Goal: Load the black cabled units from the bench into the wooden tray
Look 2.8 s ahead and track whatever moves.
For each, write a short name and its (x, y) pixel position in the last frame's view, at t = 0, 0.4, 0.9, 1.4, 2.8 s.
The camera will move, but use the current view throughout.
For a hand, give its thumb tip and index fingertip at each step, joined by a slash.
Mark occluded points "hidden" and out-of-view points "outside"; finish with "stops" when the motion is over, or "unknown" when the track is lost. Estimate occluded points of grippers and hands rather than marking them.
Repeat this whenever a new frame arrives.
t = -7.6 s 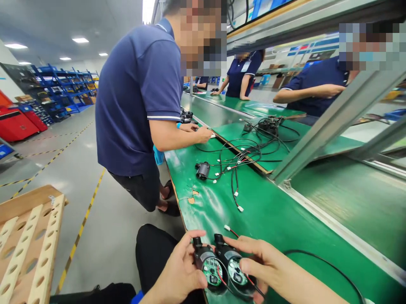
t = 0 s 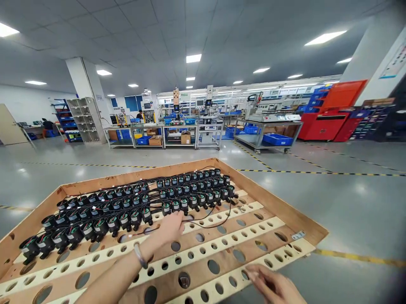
black cabled pump unit: (232, 192) (226, 180) (231, 189) (231, 189) hidden
left hand: (187, 225)/(187, 223) (196, 171)/(194, 174) (155, 174)/(158, 174) (137, 190)/(137, 191) outside
right hand: (243, 263)/(239, 261) (217, 190)/(222, 179) (215, 167)/(216, 170) (201, 187)/(203, 190) unknown

